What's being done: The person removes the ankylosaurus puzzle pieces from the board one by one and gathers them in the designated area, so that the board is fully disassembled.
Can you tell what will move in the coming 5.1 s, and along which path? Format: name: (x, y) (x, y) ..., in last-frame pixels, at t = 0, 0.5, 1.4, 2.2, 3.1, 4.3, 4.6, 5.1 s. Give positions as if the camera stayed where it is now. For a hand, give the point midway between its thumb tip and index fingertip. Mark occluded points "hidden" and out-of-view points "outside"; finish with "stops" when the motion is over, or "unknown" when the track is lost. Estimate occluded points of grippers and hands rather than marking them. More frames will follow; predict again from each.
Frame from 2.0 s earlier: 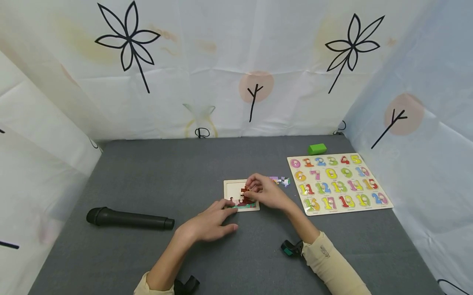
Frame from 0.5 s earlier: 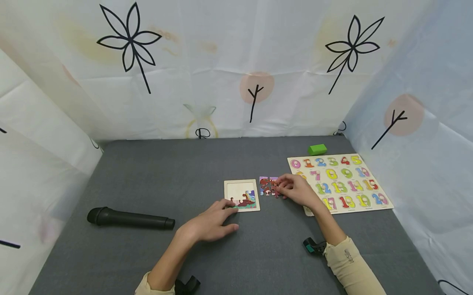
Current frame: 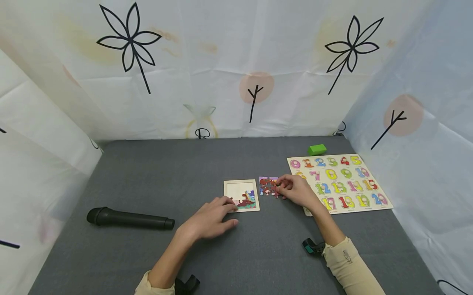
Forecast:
purple and red edge jigsaw piece: (250, 195) (250, 195) (250, 195) (250, 195) (248, 195) (251, 193) (258, 195) (277, 195)
right hand: (276, 188) (275, 189) (277, 191) (259, 192) (244, 196) (247, 194) (256, 194) (275, 192)

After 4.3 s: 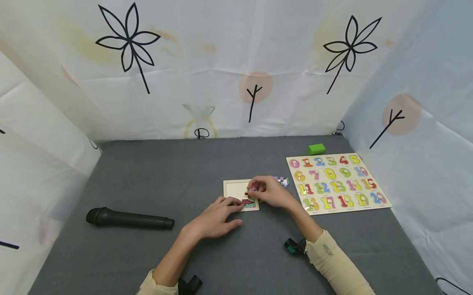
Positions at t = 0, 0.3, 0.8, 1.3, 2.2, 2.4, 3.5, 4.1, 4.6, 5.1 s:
purple and red edge jigsaw piece: (251, 193) (257, 194) (277, 194) (282, 193) (284, 191) stops
left hand: (241, 214) (242, 215) (241, 215) (242, 215) (242, 216) (241, 217) (246, 227) (245, 231) stops
right hand: (247, 193) (255, 194) (274, 191) (285, 190) (283, 191) (283, 190) (246, 195) (230, 200) stops

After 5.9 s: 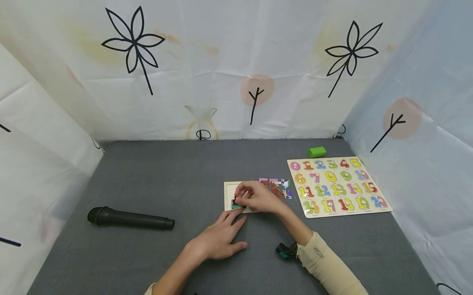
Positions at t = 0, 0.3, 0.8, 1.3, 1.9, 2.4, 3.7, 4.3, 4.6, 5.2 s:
green and dark red corner jigsaw piece: (236, 205) (242, 205) (254, 204) (264, 205) (265, 206) (265, 207) hidden (266, 208) stops
left hand: (245, 234) (246, 234) (246, 234) (245, 234) (246, 234) (246, 234) (246, 231) (254, 236) stops
right hand: (235, 201) (241, 201) (254, 201) (263, 202) (264, 203) (264, 203) (247, 201) (237, 205) stops

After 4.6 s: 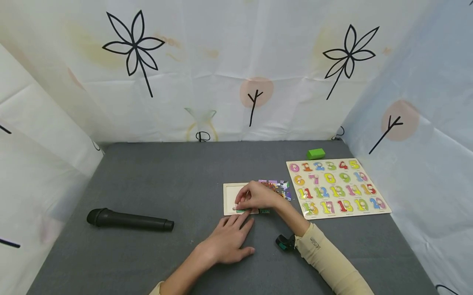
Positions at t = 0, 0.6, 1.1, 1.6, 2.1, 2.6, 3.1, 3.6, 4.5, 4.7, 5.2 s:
red and teal edge jigsaw piece: (241, 208) (240, 207) (244, 205) (259, 204) (272, 205) (275, 207) (275, 208) (275, 208) hidden hidden hidden
left hand: (254, 237) (253, 237) (253, 237) (253, 237) (253, 237) (253, 236) (252, 231) (252, 229) (238, 216) (234, 214) (233, 212)
right hand: (236, 208) (237, 209) (240, 202) (258, 202) (272, 204) (274, 207) (273, 207) (273, 207) (255, 209) (250, 207) (248, 208)

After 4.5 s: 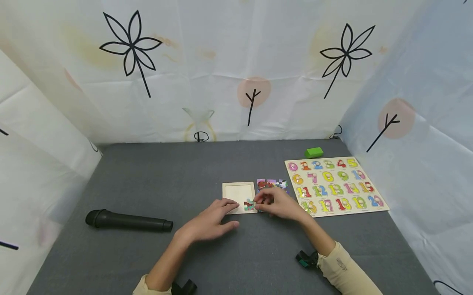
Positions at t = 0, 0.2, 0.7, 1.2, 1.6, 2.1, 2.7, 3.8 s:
light blue and red corner jigsaw piece: (250, 206) (249, 205) (249, 206) (249, 206) (250, 205) (259, 204) (278, 203) (286, 206)
right hand: (254, 208) (249, 206) (247, 207) (247, 205) (248, 204) (258, 202) (273, 203) (287, 205)

